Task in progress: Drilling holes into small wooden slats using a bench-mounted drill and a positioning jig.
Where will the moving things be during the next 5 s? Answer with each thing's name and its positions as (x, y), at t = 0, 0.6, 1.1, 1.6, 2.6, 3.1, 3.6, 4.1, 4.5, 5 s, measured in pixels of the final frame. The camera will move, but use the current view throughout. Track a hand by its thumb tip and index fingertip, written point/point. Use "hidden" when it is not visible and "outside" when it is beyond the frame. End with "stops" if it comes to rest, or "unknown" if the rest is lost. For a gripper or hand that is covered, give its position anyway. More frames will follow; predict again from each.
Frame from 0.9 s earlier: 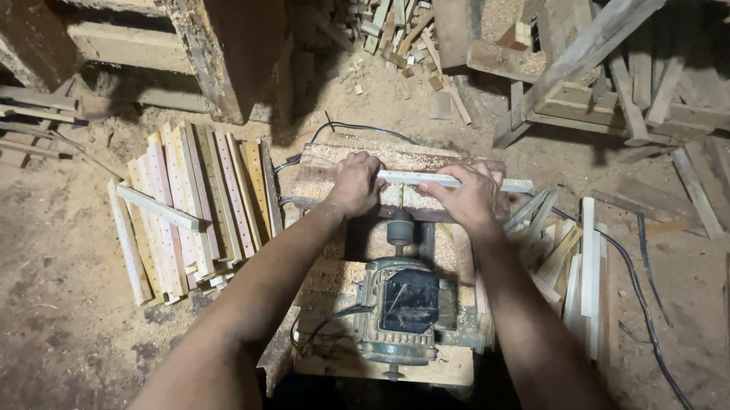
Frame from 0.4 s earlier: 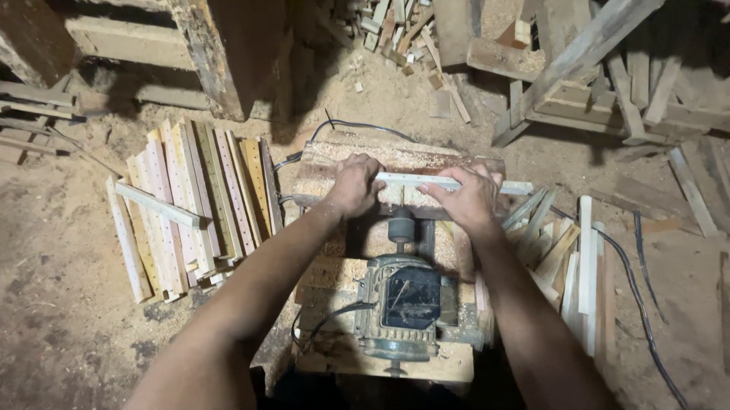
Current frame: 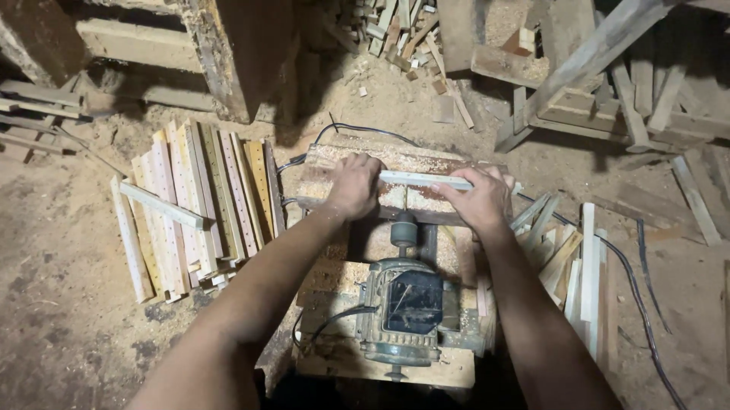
pale wooden slat: (433, 181) (435, 186) (423, 181) (422, 181) (411, 180) (409, 182) (398, 178) (398, 179) (387, 176) (383, 178)
right hand: (437, 189)/(453, 179) (439, 194)/(452, 185) (423, 192)/(439, 181) (423, 192)/(438, 183) (439, 191)/(453, 183) (438, 192)/(451, 183) (426, 191)/(441, 181) stops

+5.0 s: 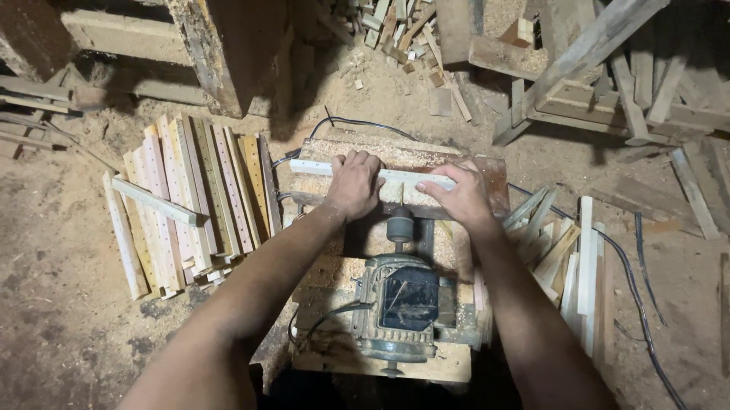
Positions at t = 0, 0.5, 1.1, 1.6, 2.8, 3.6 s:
pale wooden slat: (376, 174) (365, 170) (362, 172) (348, 169) (334, 168) (334, 171)
right hand: (424, 188)/(432, 178) (423, 185)/(431, 172) (421, 186)/(428, 176) (418, 186)/(423, 173) (417, 183)/(420, 174) (415, 186)/(418, 176)

